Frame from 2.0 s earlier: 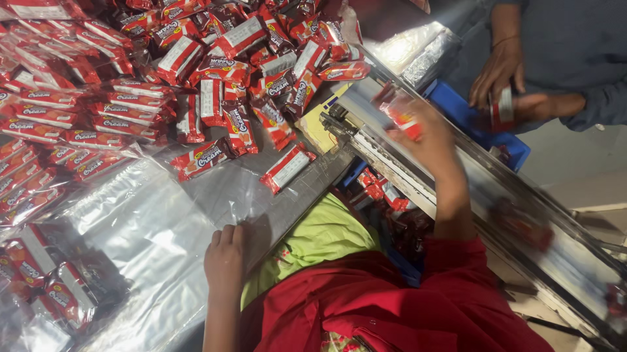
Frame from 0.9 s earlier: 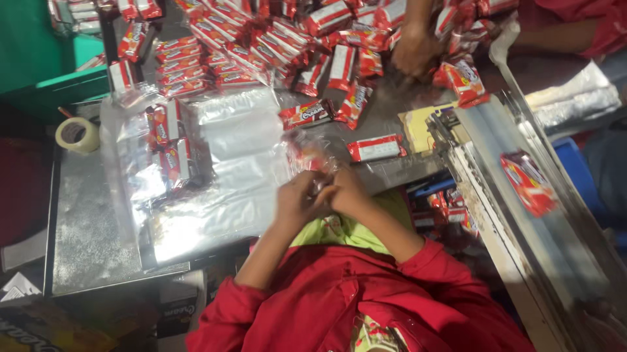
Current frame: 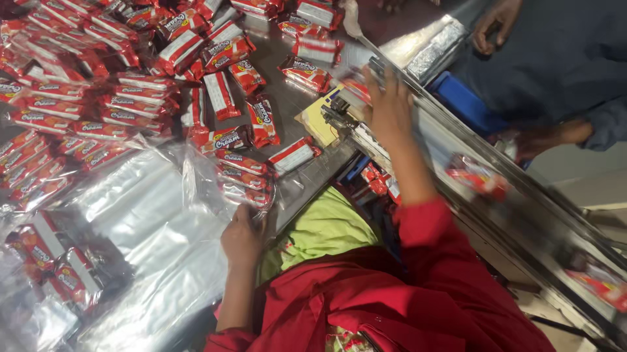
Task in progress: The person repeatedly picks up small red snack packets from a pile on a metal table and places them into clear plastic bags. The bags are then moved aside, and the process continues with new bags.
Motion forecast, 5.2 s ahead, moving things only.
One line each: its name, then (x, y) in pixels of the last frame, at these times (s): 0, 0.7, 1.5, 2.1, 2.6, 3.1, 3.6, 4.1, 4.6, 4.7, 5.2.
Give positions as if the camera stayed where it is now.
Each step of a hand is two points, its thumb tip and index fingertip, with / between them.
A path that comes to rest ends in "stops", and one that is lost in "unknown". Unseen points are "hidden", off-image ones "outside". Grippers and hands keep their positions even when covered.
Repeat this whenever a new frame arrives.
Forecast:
clear plastic bag: (231, 178) (235, 176) (236, 175) (230, 175) (226, 176) (222, 169) (220, 169) (207, 165) (200, 115) (96, 59) (137, 95)
bunch of red snack packets: (243, 178) (237, 175) (232, 150) (230, 154) (223, 161) (207, 146) (203, 151) (172, 142) hidden hidden hidden
bunch of red snack packets: hidden (280, 216) (206, 186) (202, 190) (198, 193) (193, 183) (190, 185) (156, 174) hidden hidden hidden
bunch of red snack packets: hidden hidden hidden (423, 132) (318, 234) (254, 174) (253, 175) (234, 161) hidden hidden hidden
bunch of red snack packets: hidden hidden hidden hidden hidden hidden (412, 121) (223, 194) hidden hidden hidden
left hand: (264, 215)/(252, 212) (245, 210)/(244, 213) (250, 207)/(245, 196) (252, 203)/(248, 197) (234, 200)/(240, 200) (270, 205)/(247, 200) (263, 210)/(241, 203) (248, 223)/(245, 224) (272, 238)/(265, 227) (265, 241)/(259, 226) (230, 225)/(220, 213)
right hand: (357, 113)/(366, 78) (278, 212)/(272, 198) (362, 128)/(372, 101) (427, 150)/(444, 107) (344, 237)/(326, 198) (291, 193)/(294, 179) (407, 151)/(418, 108) (251, 203)/(249, 182) (170, 122)/(162, 115) (113, 77)/(101, 71) (243, 135)/(240, 144)

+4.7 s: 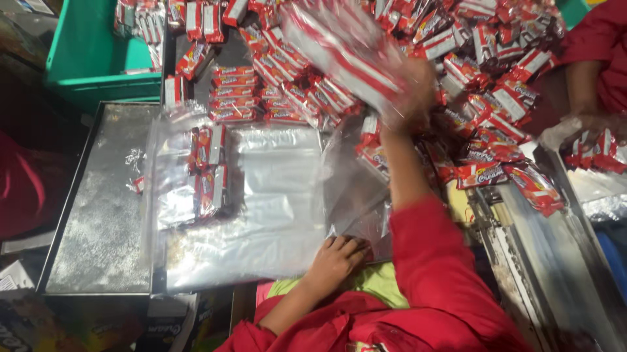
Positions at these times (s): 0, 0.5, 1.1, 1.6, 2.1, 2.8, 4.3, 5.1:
clear plastic bag: (345, 54) (339, 90) stops
clear plastic bag: hidden hidden (350, 182) (383, 202) (353, 190) (355, 183) (381, 198) (373, 198)
bunch of red snack packets: hidden hidden (569, 280) (619, 304) (378, 226) (358, 201) (387, 191) (381, 177)
bunch of red snack packets: hidden hidden hidden hidden hidden hidden (373, 260) (345, 190)
left hand: (361, 263)/(365, 248) (333, 227)/(332, 212) (339, 207)/(331, 205) (369, 233)/(374, 227) (354, 223)/(358, 220) (353, 245)/(343, 227) (362, 224)/(361, 225) (369, 232)/(369, 221)
right hand: (348, 72)/(343, 64) (414, 173)/(401, 176) (555, 304)/(583, 277) (588, 320)/outside (375, 262)/(399, 225) (362, 231)/(368, 207) (374, 257)/(372, 231) (479, 271)/(496, 248)

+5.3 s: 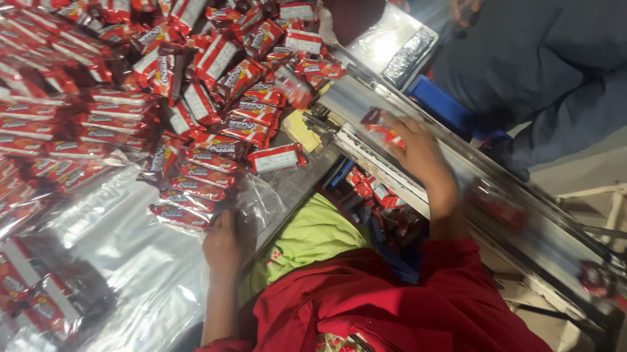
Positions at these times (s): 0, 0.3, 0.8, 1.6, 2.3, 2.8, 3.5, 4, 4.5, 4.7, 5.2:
clear plastic bag: (216, 194) (209, 197) (219, 191) (209, 188) (220, 185) (222, 178) (97, 115) stops
clear plastic bag: hidden hidden hidden hidden hidden hidden hidden hidden hidden (197, 221) (188, 245)
bunch of red snack packets: (206, 171) (203, 176) (196, 179) (185, 170) (181, 178) (142, 191) hidden hidden hidden hidden hidden
bunch of red snack packets: (184, 207) (181, 210) (173, 210) (174, 211) (168, 210) (137, 225) hidden hidden hidden hidden hidden
bunch of red snack packets: (384, 129) (404, 141) (341, 194) (241, 191) (238, 194) (198, 181) hidden hidden hidden hidden hidden
bunch of red snack packets: hidden hidden hidden hidden (275, 243) (202, 219) hidden hidden hidden hidden hidden
bunch of red snack packets: hidden hidden hidden hidden hidden hidden hidden hidden (392, 134) (418, 131) (398, 124)
left hand: (244, 222)/(236, 217) (239, 222)/(232, 218) (216, 215)/(219, 217) (254, 224)/(226, 222) (228, 224)/(227, 228) (242, 247)/(236, 238) (218, 248)/(205, 225) (215, 270)/(212, 259) (213, 262)/(206, 248) (206, 245)/(193, 236) (201, 286)/(190, 283)
right hand: (386, 145)/(391, 110) (409, 163)/(420, 122) (359, 221)/(344, 172) (315, 138)/(316, 112) (284, 241)/(271, 218) (208, 198)/(197, 180) (83, 107)/(70, 101) (339, 188)/(332, 184) (402, 153)/(407, 118) (412, 151)/(420, 115) (398, 160)/(417, 107)

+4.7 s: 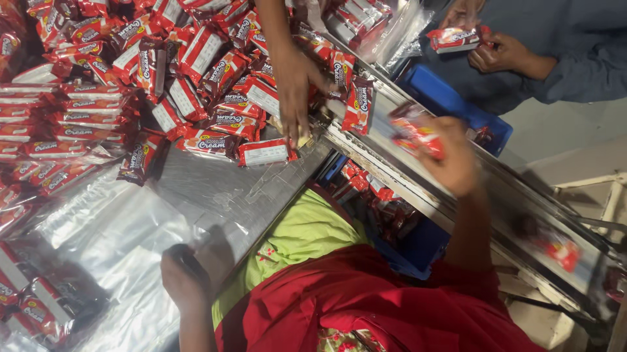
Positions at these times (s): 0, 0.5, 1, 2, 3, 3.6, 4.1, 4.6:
clear plastic bag: (191, 225) (182, 249) (201, 225) (215, 201) (204, 189) (211, 197) (208, 192) (208, 189)
bunch of red snack packets: (417, 131) (397, 124) (218, 222) (209, 182) (190, 147) (207, 159) (203, 159) (194, 160)
bunch of red snack packets: hidden hidden hidden hidden hidden hidden (392, 121) (272, 221)
left hand: (201, 249)/(186, 240) (196, 290)/(185, 288) (200, 231)/(198, 229) (239, 231)/(220, 233) (255, 239)/(254, 233) (231, 220)/(225, 219) (231, 219)/(226, 218) (225, 213)/(230, 214)
right hand: (411, 152)/(419, 115) (397, 160)/(416, 106) (245, 245)/(224, 214) (336, 137)/(345, 108) (231, 219)/(233, 184) (328, 124)/(338, 85) (386, 140)/(401, 95) (270, 223)/(266, 192)

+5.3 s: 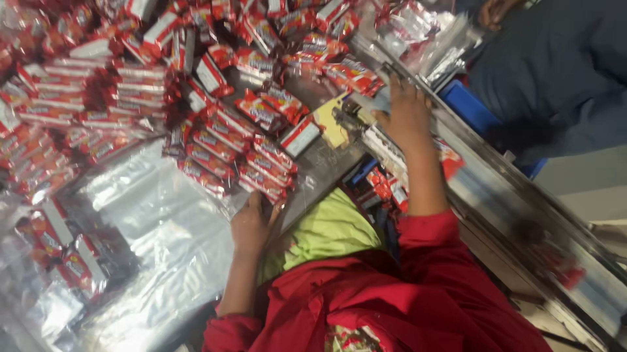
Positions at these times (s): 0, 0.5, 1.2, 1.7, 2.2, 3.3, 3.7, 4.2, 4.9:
clear plastic bag: (237, 161) (230, 164) (208, 172) (38, 77) hidden hidden hidden hidden hidden
clear plastic bag: hidden hidden hidden hidden hidden (214, 191) (235, 182) (212, 190) (233, 170)
bunch of red snack packets: (225, 132) (215, 140) (185, 146) hidden hidden hidden hidden hidden hidden
bunch of red snack packets: (206, 170) (199, 178) (171, 179) hidden hidden hidden hidden hidden hidden
bunch of red snack packets: (268, 170) (263, 174) (232, 164) hidden hidden hidden hidden hidden hidden
bunch of red snack packets: hidden (406, 147) (227, 199) hidden hidden hidden hidden hidden hidden
bunch of red snack packets: hidden hidden hidden hidden hidden (454, 125) (270, 184) (215, 189) (232, 171)
left hand: (281, 206)/(259, 204) (270, 206)/(255, 206) (271, 211)/(267, 206) (251, 242)/(242, 223) (278, 201)/(277, 190) (219, 227)/(220, 213) (246, 208)/(246, 202) (215, 231)/(208, 217) (255, 214)/(245, 213)
right hand: (371, 113)/(393, 74) (411, 172)/(415, 128) (257, 200)/(257, 176) (66, 79)/(43, 67) (309, 157)/(303, 156) (438, 148)/(466, 107) (283, 208)/(291, 163) (237, 216)/(233, 197) (392, 123)/(416, 95)

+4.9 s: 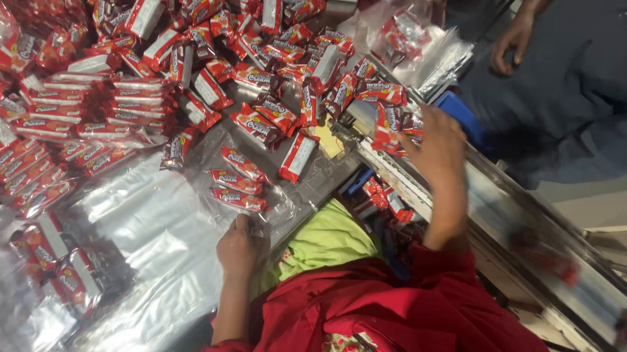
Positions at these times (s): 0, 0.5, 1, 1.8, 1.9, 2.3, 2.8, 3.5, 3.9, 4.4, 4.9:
clear plastic bag: (240, 181) (246, 179) (248, 187) (233, 197) (231, 191) (238, 187) (236, 190) (238, 174) (237, 175) (228, 177) (210, 186)
bunch of red snack packets: (239, 182) (243, 179) (247, 184) (221, 174) (223, 172) (232, 168) (225, 169) (229, 151) (228, 151) (221, 153) (191, 159)
bunch of red snack packets: hidden hidden (371, 116) (206, 209) (204, 207) (211, 200) (204, 203) (205, 180) (204, 180) (197, 184) (176, 191)
bunch of red snack packets: hidden hidden hidden hidden hidden (402, 133) (363, 172) (263, 187) (263, 188) (258, 190) (236, 179)
bunch of red snack packets: hidden hidden hidden hidden hidden hidden hidden hidden (448, 159) (285, 243) (227, 218)
left hand: (262, 225)/(251, 225) (261, 231)/(253, 223) (271, 225)/(260, 223) (263, 228)/(258, 216) (259, 227)/(257, 214) (266, 223)/(265, 210) (244, 213)/(245, 212) (273, 219)/(250, 214) (275, 218)/(250, 212) (238, 221)/(237, 219) (269, 241)/(263, 235)
right hand: (399, 135)/(423, 108) (305, 88)/(316, 55) (378, 133)/(377, 91) (309, 229)/(301, 215) (351, 150)/(370, 114) (406, 156)/(413, 120) (376, 197)/(377, 143) (317, 244)/(305, 243) (435, 173)/(449, 135) (300, 241)/(294, 218) (238, 231)/(231, 210)

